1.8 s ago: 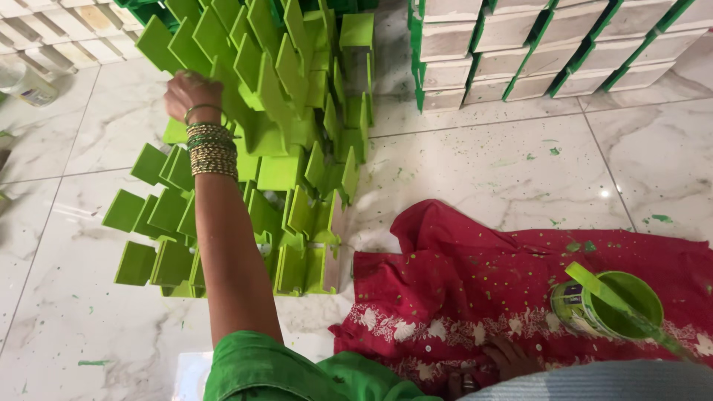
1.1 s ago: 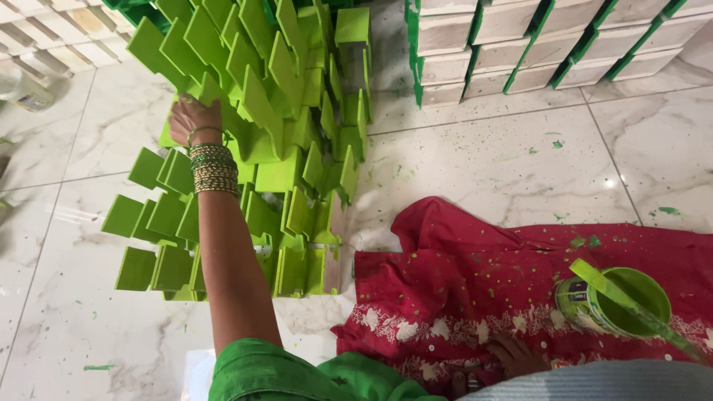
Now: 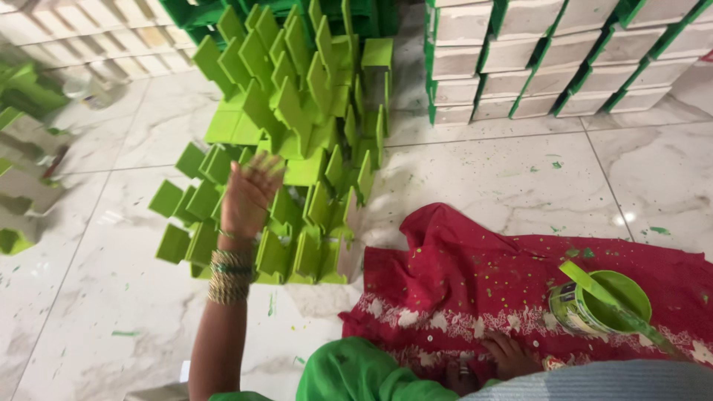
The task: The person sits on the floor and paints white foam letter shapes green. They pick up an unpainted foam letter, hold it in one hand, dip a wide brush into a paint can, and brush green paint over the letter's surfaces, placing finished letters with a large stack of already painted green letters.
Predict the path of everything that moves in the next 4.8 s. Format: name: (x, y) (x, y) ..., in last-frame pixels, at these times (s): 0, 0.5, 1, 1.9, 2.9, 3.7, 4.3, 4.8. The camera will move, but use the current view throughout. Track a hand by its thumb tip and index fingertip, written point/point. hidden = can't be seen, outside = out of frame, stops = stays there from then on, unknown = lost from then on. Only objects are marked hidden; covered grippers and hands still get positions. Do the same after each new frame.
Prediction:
nested white foam letters: hidden outside outside outside (282, 345) (295, 370) stops
left hand: (233, 159)/(268, 150) (267, 265)/(319, 238) (279, 366)/(267, 349) outside outside (359, 349)/(339, 327) (404, 343)/(395, 316) (395, 355)/(387, 328)
right hand: (483, 368)/(480, 333) (509, 340)/(503, 315) (587, 332)/(567, 323) (573, 352)/(541, 312) (444, 373)/(427, 339) (486, 375)/(487, 355) (503, 330)/(498, 320) (507, 362)/(501, 355)

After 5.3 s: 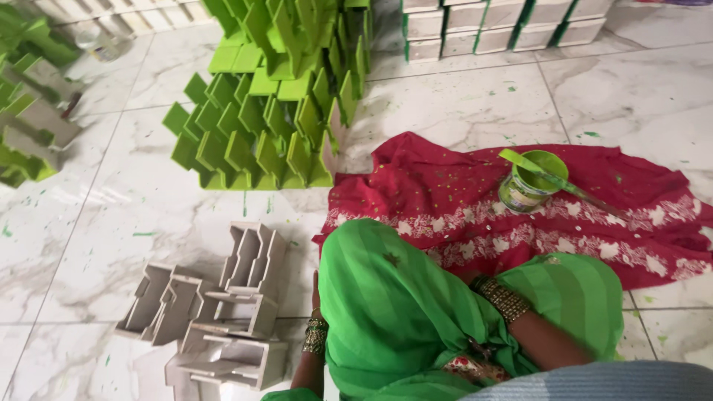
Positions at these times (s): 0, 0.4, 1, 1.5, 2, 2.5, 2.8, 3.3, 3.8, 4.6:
green foam letter with a white side: (323, 126) (323, 126) (323, 126) (323, 126) (323, 126) (323, 126) (323, 126) (323, 126) (333, 117) (350, 101)
left hand: (342, 278)/(333, 254) (306, 290)/(295, 268) (284, 189)/(271, 175) (334, 142)/(316, 135) (325, 104)/(315, 103) (322, 105)/(318, 114) (331, 103)/(328, 117) (351, 123)/(302, 94) (361, 131)/(312, 93) (364, 96)/(312, 50)
right hand: (436, 281)/(436, 281) (428, 275)/(430, 274) (422, 280)/(425, 282) (420, 285)/(414, 284) (420, 293)/(412, 292) (421, 293)/(414, 292) (421, 291)/(415, 290) (421, 289)/(418, 286) (421, 288)/(420, 284) (421, 275)/(415, 270)

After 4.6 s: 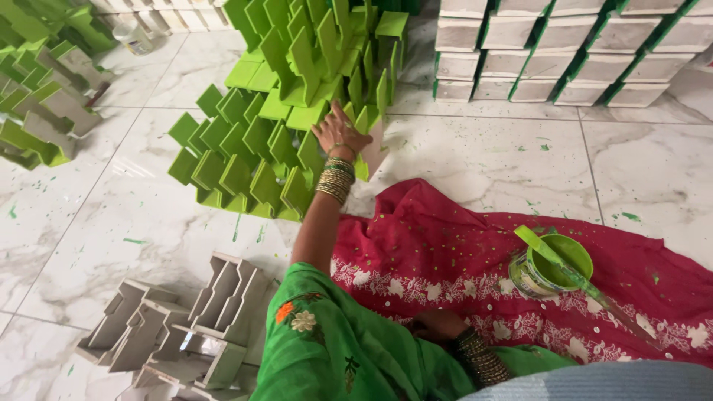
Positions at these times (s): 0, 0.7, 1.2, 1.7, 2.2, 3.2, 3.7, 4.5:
green foam letter with a white side: (363, 143) (215, 167) (179, 222) (192, 219) (192, 219) (188, 219) stops
left hand: (379, 139)/(330, 84) (231, 148)/(161, 99) (197, 211)/(131, 181) (208, 215)/(145, 189) (207, 219)/(149, 192) (203, 219)/(149, 192) (205, 244)/(150, 205) (283, 369)/(254, 328)
right hand: (411, 336)/(407, 327) (422, 330)/(417, 324) (436, 331)/(434, 331) (446, 334)/(447, 336) (446, 333)/(448, 338) (448, 334)/(450, 338) (446, 333)/(446, 338) (446, 327)/(441, 322)

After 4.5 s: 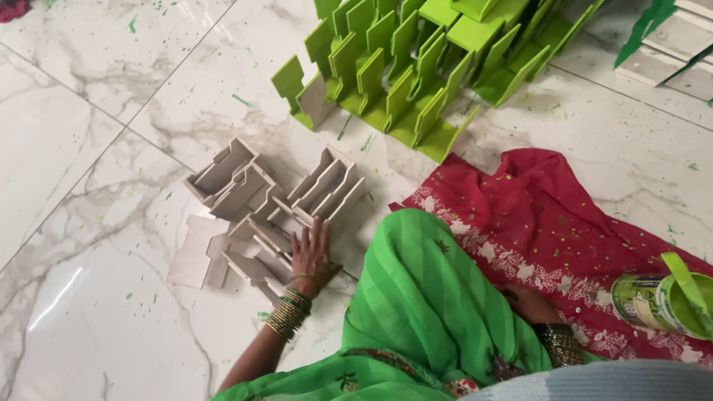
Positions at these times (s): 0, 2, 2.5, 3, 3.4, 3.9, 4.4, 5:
white U-shaped foam letter: hidden hidden hidden hidden (579, 231) (585, 269) (593, 331) (597, 291)

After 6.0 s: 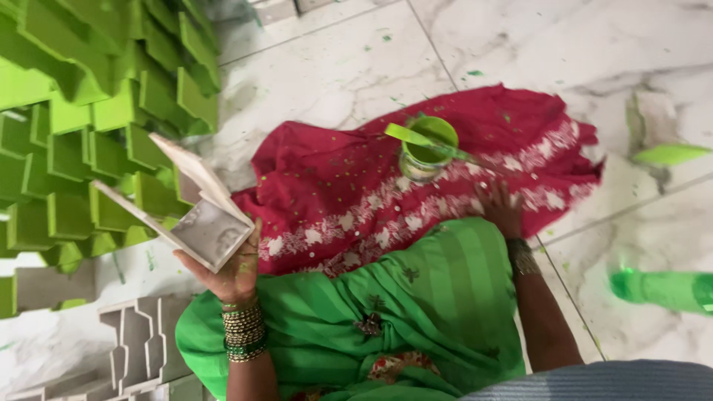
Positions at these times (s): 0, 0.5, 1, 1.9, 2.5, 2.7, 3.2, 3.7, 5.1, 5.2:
white U-shaped foam letter: (189, 212) (183, 216) (205, 202) (270, 166) (348, 162) (327, 164) (309, 169) (311, 168) (232, 193) (228, 196)
left hand: (173, 257)/(195, 212) (166, 262)/(187, 217) (185, 247)/(206, 206) (242, 211)/(271, 178) (292, 221)/(332, 177) (278, 221)/(314, 179) (273, 220)/(307, 182) (280, 212)/(311, 181) (216, 241)/(237, 198) (213, 243)/(234, 200)
right hand: (458, 206)/(471, 170) (508, 220)/(511, 190) (515, 227)/(516, 197) (317, 253)/(301, 240) (374, 274)/(362, 261) (371, 273)/(361, 259) (343, 274)/(335, 260) (324, 272)/(316, 257) (357, 246)/(350, 231) (391, 215)/(390, 198)

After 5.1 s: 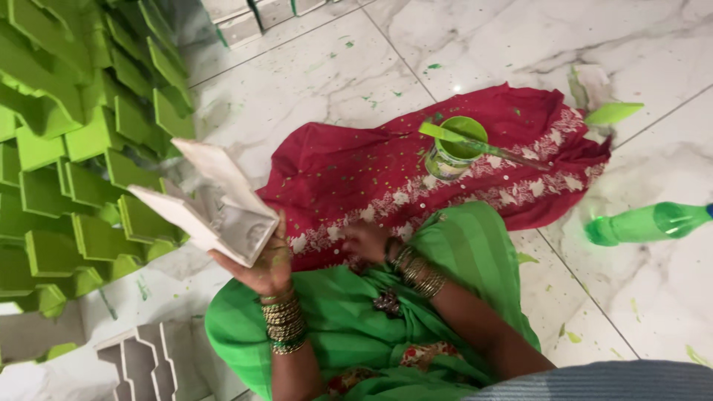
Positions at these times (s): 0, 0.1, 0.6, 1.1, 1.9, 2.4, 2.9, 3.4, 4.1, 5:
white U-shaped foam letter: (217, 206) (214, 209) (226, 208) (232, 207) (237, 207) (243, 203) (243, 199) (250, 185) (293, 168) (317, 176)
wide paint brush: (475, 145) (475, 145) (475, 145) (480, 145) (486, 138) (484, 143) (517, 147) (521, 157) (521, 158) (541, 149)
left hand: (208, 256)/(223, 212) (205, 258)/(219, 214) (213, 254)/(227, 210) (218, 252)/(230, 209) (221, 250)/(234, 210) (227, 246)/(238, 209) (229, 240)/(242, 207) (238, 230)/(249, 200) (295, 209)/(268, 192) (331, 210)/(268, 186)
right hand: (348, 246)/(339, 232) (376, 209)/(372, 193) (485, 162)/(487, 160) (500, 144)/(499, 143) (483, 144)/(491, 137) (470, 148)/(479, 144) (522, 149)/(529, 146) (539, 152)/(544, 154) (529, 146)/(538, 144) (548, 150)/(556, 146)

